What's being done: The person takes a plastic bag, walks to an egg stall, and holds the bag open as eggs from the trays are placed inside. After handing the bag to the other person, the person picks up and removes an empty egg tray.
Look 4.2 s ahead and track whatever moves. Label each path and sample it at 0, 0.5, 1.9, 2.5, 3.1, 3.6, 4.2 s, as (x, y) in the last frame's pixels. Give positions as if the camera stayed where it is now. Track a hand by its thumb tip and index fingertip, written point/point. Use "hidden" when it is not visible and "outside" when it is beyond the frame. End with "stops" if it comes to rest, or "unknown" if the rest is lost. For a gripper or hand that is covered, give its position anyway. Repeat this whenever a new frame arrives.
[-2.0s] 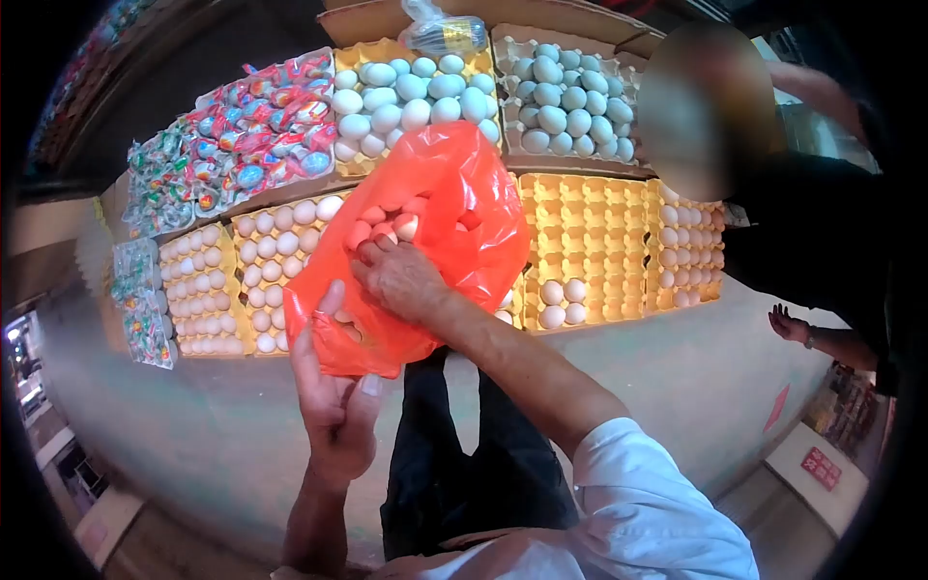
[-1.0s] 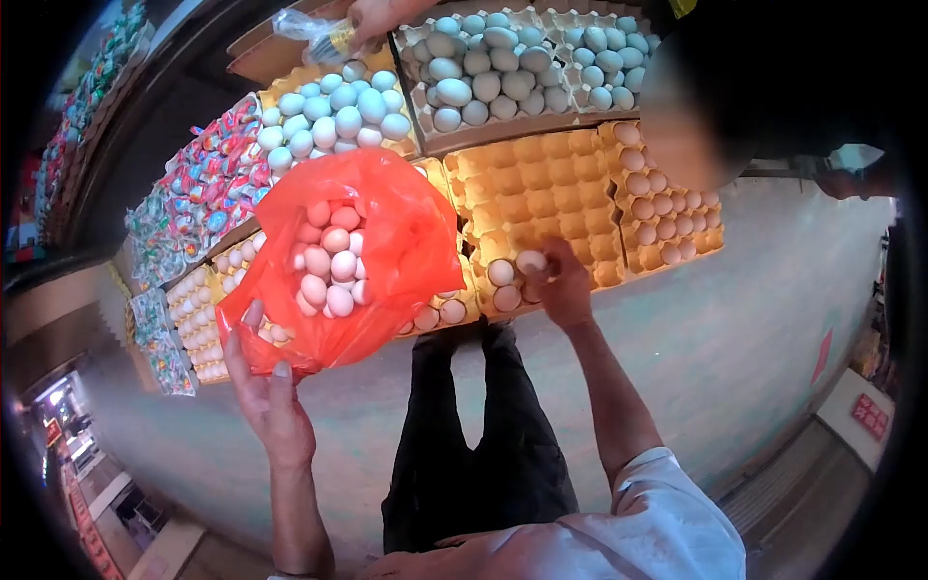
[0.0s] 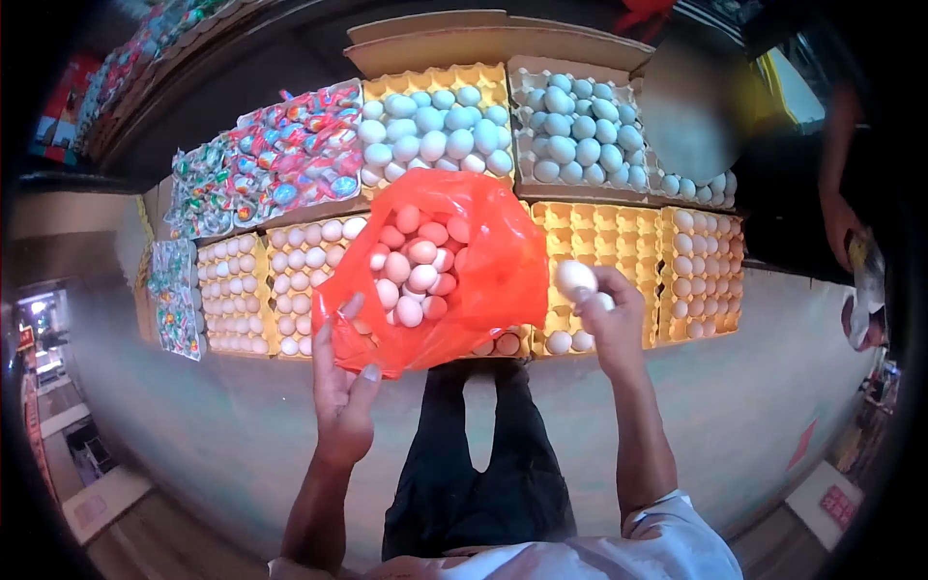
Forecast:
red plastic bag: (435, 268) (433, 270) (425, 270) (424, 270) (431, 266) (417, 263) (419, 268)
white egg: (560, 342) (560, 342) (560, 342) (553, 345) (453, 306) (416, 283) hidden
left hand: (370, 365)/(337, 304) (357, 386)/(320, 316) (393, 375)/(349, 315) (383, 369)/(337, 313) (370, 382)/(341, 321) (338, 371)/(324, 317) (329, 340)/(346, 322)
right hand: (572, 292)/(575, 283) (393, 267)/(398, 251) (584, 352)/(587, 343) (548, 361)/(561, 342) (446, 326)/(450, 288) (417, 312)/(413, 283) (468, 288)/(489, 277)

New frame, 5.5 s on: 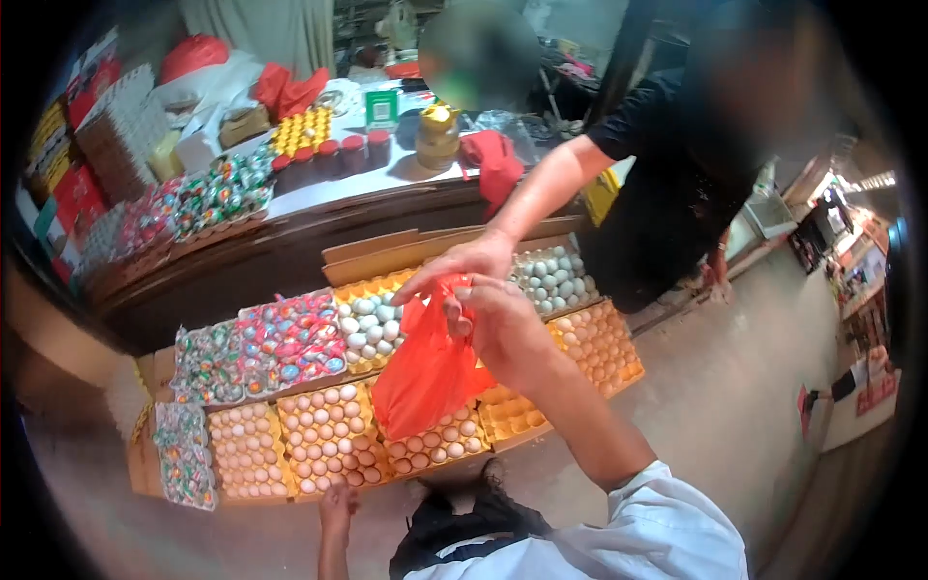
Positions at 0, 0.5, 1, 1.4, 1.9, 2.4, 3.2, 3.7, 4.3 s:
red plastic bag: (428, 362) (632, 326) (742, 325) (750, 389) stops
yellow egg tray: (515, 399) (515, 399) (515, 399) (515, 399) (515, 399) (518, 379) (415, 468) (400, 469) (406, 470)
right hand: (462, 289)/(451, 290) (674, 245)/(670, 254) (778, 287)/(777, 287) (782, 359)/(792, 368) (551, 450)/(547, 458) (535, 417)/(537, 418) (479, 490)/(474, 483) (471, 485)/(463, 478) (473, 479)/(470, 471)

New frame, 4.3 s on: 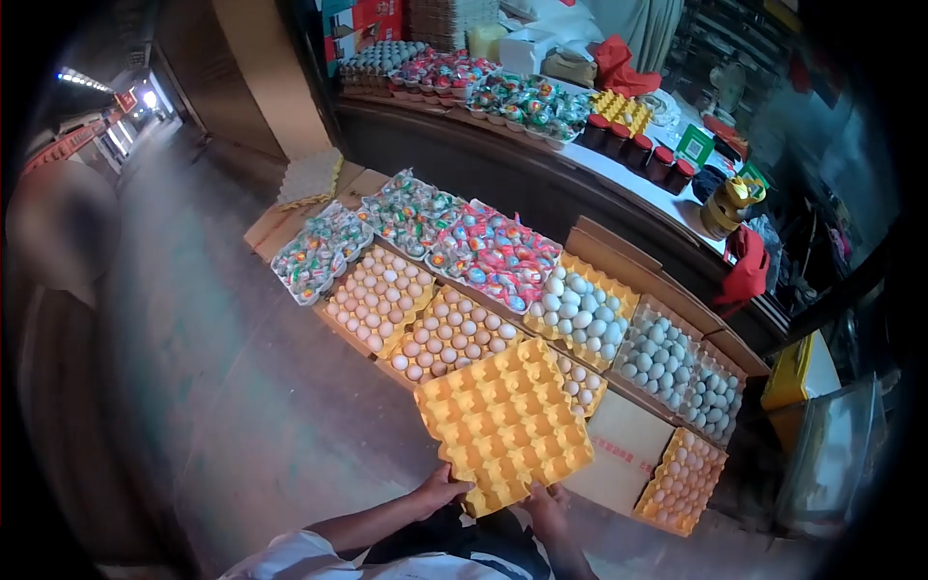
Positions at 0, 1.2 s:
yellow egg tray: (503, 425) (352, 203)
left hand: (475, 485)/(469, 468) (472, 440)/(468, 428)
right hand: (534, 481)/(537, 473) (553, 517)/(556, 516)

